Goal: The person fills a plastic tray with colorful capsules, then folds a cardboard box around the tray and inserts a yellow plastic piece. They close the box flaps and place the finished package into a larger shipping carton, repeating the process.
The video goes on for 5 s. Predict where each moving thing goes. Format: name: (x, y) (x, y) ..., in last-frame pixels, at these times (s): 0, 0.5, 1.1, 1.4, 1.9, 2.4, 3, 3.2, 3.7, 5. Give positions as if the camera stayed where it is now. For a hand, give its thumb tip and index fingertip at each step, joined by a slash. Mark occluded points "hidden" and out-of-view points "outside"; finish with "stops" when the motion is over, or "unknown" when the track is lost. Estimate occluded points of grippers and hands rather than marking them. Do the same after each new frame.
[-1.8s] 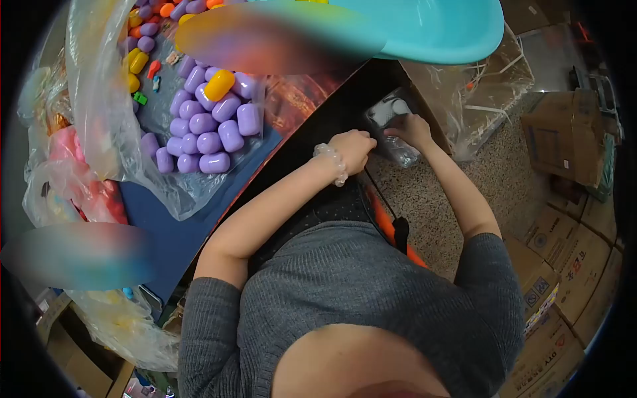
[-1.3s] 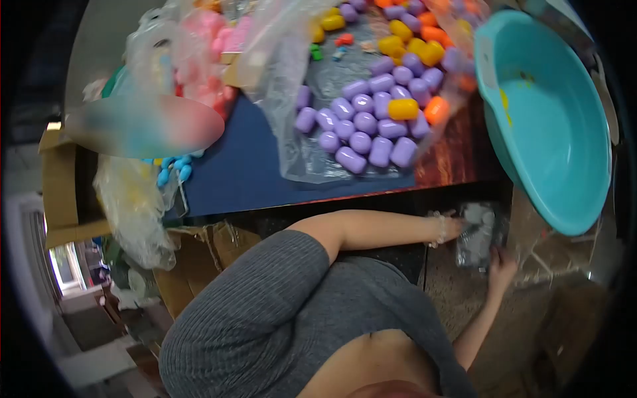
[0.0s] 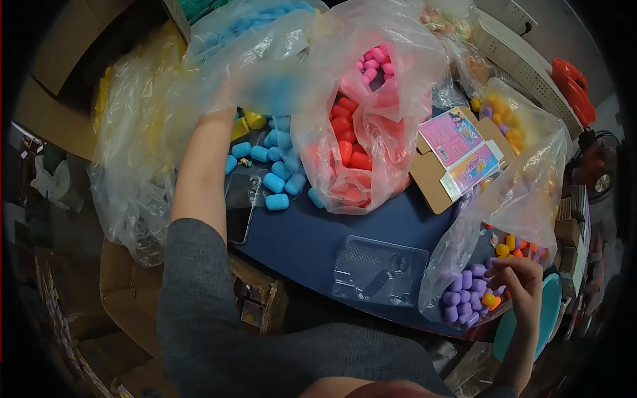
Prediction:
pale yellow capsule: hidden hidden (281, 200) (297, 254) (346, 262) (355, 227) (359, 233) stops
blue capsule: hidden hidden (256, 214) (270, 264) (329, 276) (339, 234) (369, 259) (367, 262) (372, 262) hidden
pink capsule: hidden hidden hidden hidden hidden (370, 239) (383, 234) (393, 239) stops
left hand: (253, 72)/(251, 59) (249, 90)/(245, 76) (274, 201)/(282, 183) (292, 264)/(295, 242) (341, 271)/(351, 255) (355, 241)/(361, 224) (381, 271)/(384, 254) (376, 261)/(376, 247) (378, 269)/(382, 260) (534, 231)/(540, 226)
right hand: (506, 267)/(496, 261) (382, 80)/(376, 73) (409, 69)/(403, 60) (384, 81)/(377, 70) (374, 116)/(364, 100) (374, 249)/(369, 232) (381, 243)/(390, 213) (403, 258)/(416, 234) (515, 268)/(519, 263) (496, 320)/(510, 301)

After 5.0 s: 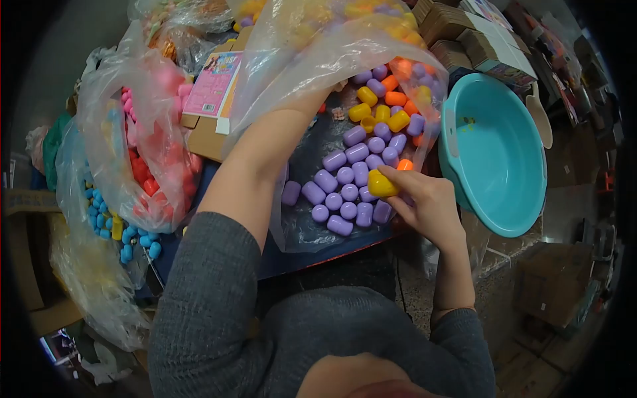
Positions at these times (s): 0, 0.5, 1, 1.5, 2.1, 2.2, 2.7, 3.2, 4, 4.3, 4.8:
orange capsule: hidden (171, 246) (193, 249) stops
dark yellow capsule: (382, 182) (248, 236) (201, 239) stops
purple capsule: hidden (276, 230) (237, 230) (210, 230) stops
yellow plastic cylinder piece: hidden hidden hidden hidden hidden hidden (157, 300) (220, 206) stops
colorful printed cardboard box: (214, 95) (214, 95) (214, 95) (214, 95) (214, 95) (214, 95) (214, 95) (225, 94) (219, 156) (219, 220) (327, 253)
left hand: (368, 62)/(372, 49) (180, 251)/(167, 234) (193, 254)/(183, 244) (121, 290)/(121, 289) (112, 273)/(98, 267) (111, 273)/(98, 268) (156, 286)/(132, 286) (189, 123)/(180, 90) unknown
right hand: (391, 202)/(382, 169) (263, 242)/(240, 226) (204, 251)/(189, 238) (213, 236)/(208, 228) (229, 248)/(224, 247) (224, 249)/(219, 248) (163, 314)/(134, 286) (225, 219)/(210, 197) unknown

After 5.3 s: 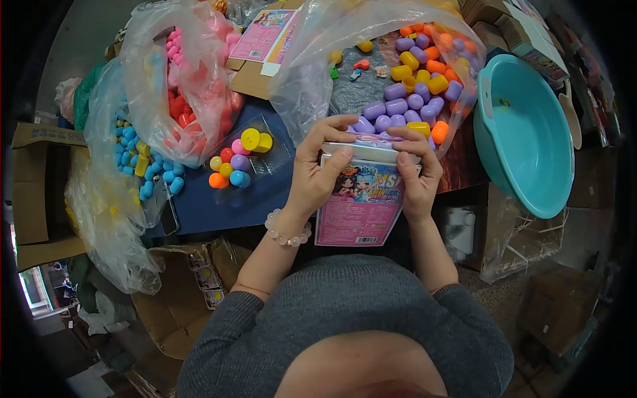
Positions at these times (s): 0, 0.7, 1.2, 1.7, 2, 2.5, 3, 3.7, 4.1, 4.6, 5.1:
clear plastic tray: (251, 155) (251, 155) (251, 155) (246, 171) (262, 176) (294, 170) hidden hidden hidden hidden hidden
pale yellow capsule: (216, 163) (216, 163) (218, 167) (220, 171) (216, 176) (210, 186) (204, 195) stops
blue capsule: (239, 179) (239, 179) (242, 182) (245, 186) (250, 194) hidden hidden hidden hidden hidden hidden
red capsule: (227, 154) (227, 154) (229, 158) (231, 162) (237, 169) hidden hidden hidden hidden hidden hidden
pink capsule: (240, 146) (240, 146) (241, 151) (243, 155) (248, 163) hidden hidden hidden hidden hidden hidden
orange capsule: (218, 180) (218, 180) (218, 180) (224, 187) (220, 195) (215, 208) (211, 221) hidden hidden hidden hidden
purple capsule: (240, 162) (240, 162) (243, 165) (245, 169) (248, 179) hidden hidden hidden hidden hidden hidden
yellow plastic cylinder piece: (256, 140) (256, 140) (256, 140) (262, 148) (266, 153) (273, 161) hidden hidden hidden hidden hidden
colorful printed cardboard box: (360, 195) (201, 224) (173, 245) (177, 217) (211, 209) (232, 197) (251, 198) (245, 175) (246, 175) (246, 176) (238, 179)
round yellow plastic knob: hidden hidden hidden hidden hidden hidden hidden hidden (475, 117) (404, 79) (240, 157)
left hand: (355, 152)/(351, 141) (137, 254)/(129, 249) (197, 230)/(174, 210) (202, 211)/(180, 190) (242, 207)/(210, 171) (266, 199)/(231, 160) (258, 233)/(244, 190) (242, 227)/(228, 173) (250, 225)/(232, 171) (254, 223)/(238, 178) (235, 219)/(223, 175)
right hand: (401, 156)/(389, 148) (273, 232)/(256, 220) (219, 217)/(175, 198) (267, 185)/(221, 153) (263, 196)/(230, 151) (271, 155)/(278, 144) (283, 146)/(255, 159) (493, 154)/(492, 148) (467, 132)/(468, 121) (414, 79)/(399, 75) (240, 154)/(238, 148)

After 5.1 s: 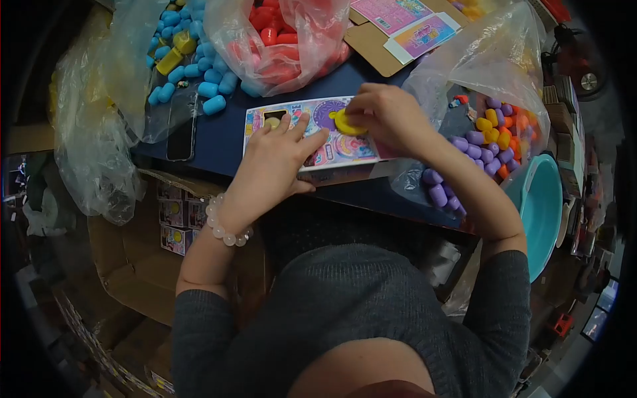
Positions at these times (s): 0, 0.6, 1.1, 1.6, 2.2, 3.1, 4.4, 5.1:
colorful printed cardboard box: (314, 137) (305, 133) (311, 160) (313, 163) (363, 184) (306, 170) (178, 263) hidden
round yellow plastic knob: (349, 121) (337, 95) (332, 142) (332, 143) (346, 159) hidden (187, 278) hidden
left hand: (304, 184)/(323, 130) (301, 155)/(313, 102) (321, 183)/(314, 142) (326, 148)/(327, 118) (315, 228)/(355, 142) (295, 224)/(273, 137) (157, 253)/(166, 252) (242, 205)/(246, 207)
right hand: (352, 117)/(350, 110) (329, 88)/(327, 87) (345, 146)/(335, 130) (338, 150)/(337, 136) (418, 145)/(387, 123) (333, 198)/(320, 141) (255, 231)/(222, 239) (426, 232)/(431, 229)

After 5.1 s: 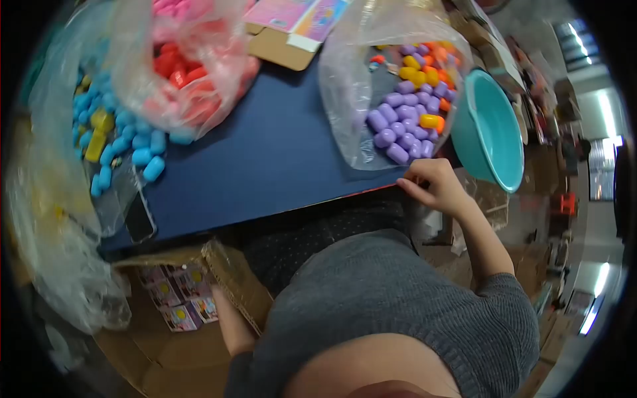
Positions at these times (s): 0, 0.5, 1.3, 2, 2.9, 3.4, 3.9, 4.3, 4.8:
clear plastic tray: hidden (430, 210) (427, 210) (449, 209) (284, 145) stops
pale yellow capsule: hidden hidden hidden hidden hidden hidden hidden (120, 140) (229, 145)
blue capsule: hidden hidden hidden hidden hidden hidden hidden (113, 173) (215, 167)
left hand: (223, 254)/(227, 253) (368, 252)/(367, 247) (417, 214)/(426, 210) (406, 218)/(414, 213) (112, 156)/(105, 146) (89, 71)/(80, 59) (81, 84)/(72, 72) (125, 139)/(110, 120) (233, 153)/(217, 125)
right hand: (404, 190)/(406, 185) (423, 212)/(427, 210) (421, 213)/(419, 211) (455, 220)/(454, 224) (331, 184)/(314, 193) (376, 72)/(365, 71) outside/(185, 1) (170, 14)/(166, 15) (171, 74)/(159, 69)

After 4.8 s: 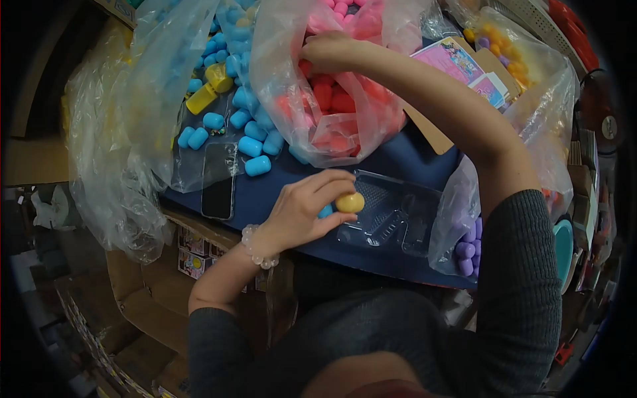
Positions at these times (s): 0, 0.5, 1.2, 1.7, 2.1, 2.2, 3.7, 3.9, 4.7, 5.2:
pale yellow capsule: (349, 202) (357, 196) (366, 194) stops
blue capsule: (324, 211) (343, 200) (365, 219) (379, 231) stops
red capsule: (307, 68) (402, 191) (384, 195) stops
pink capsule: hidden (426, 185) (388, 197) (405, 202) hidden hidden (404, 202) stops
purple capsule: hidden hidden hidden hidden hidden hidden (371, 226) (327, 213) (357, 216) (357, 216)
orange capsule: hidden hidden hidden hidden hidden hidden hidden (545, 177) (376, 218) (376, 218)
left hand: (352, 218)/(352, 188) (360, 209)/(362, 186) (391, 237)/(388, 227) (389, 245)/(391, 226) (489, 229)/(494, 225) (499, 216)/(503, 213) (385, 238)/(374, 212) (339, 218)/(326, 200) (333, 211)/(324, 192) (156, 134)/(151, 125)
right hand: (315, 77)/(303, 63) (408, 200)/(395, 177) (392, 208)/(404, 190) (433, 217)/(447, 205) (514, 194)/(518, 183) (514, 194)/(520, 181) (534, 167)/(534, 168) (538, 179)/(544, 173) (410, 225)/(415, 208) (423, 244)/(425, 236)

